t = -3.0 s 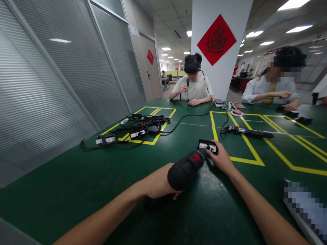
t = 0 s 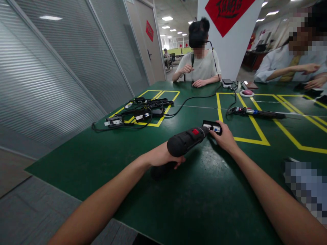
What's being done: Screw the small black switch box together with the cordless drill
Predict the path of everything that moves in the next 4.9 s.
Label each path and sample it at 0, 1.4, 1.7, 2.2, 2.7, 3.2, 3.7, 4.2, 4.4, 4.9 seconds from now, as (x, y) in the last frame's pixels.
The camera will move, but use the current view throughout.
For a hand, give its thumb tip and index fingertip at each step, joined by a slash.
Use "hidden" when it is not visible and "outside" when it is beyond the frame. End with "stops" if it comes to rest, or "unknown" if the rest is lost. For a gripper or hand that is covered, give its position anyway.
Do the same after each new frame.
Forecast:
left hand: (187, 163)/(193, 150) (187, 162)/(188, 154) (187, 162)/(193, 147) (185, 161)/(185, 156) (186, 161)/(184, 158) (185, 161)/(185, 155) (184, 162)/(187, 153) (185, 162)/(186, 156) stops

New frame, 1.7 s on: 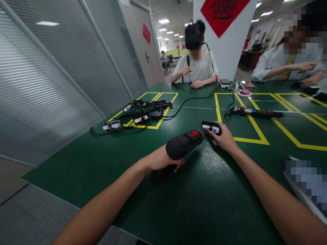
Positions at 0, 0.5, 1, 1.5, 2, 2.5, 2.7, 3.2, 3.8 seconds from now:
left hand: (187, 164)/(192, 149) (185, 164)/(185, 158) (186, 163)/(183, 160) (184, 163)/(184, 157) stops

